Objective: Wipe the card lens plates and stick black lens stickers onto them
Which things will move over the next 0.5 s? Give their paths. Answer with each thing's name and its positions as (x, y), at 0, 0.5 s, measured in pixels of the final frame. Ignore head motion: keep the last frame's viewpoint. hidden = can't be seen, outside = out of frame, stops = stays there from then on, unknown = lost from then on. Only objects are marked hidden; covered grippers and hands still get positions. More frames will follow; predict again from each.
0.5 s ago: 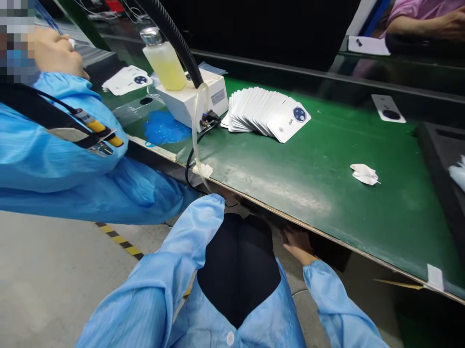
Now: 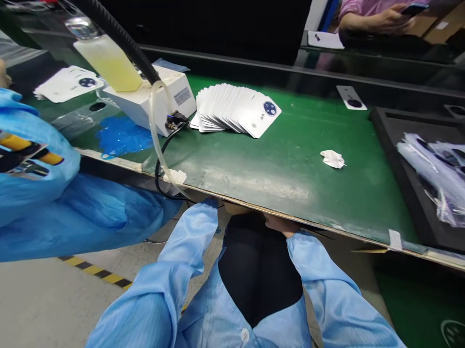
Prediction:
brown cardboard box: (283, 228) (253, 221)

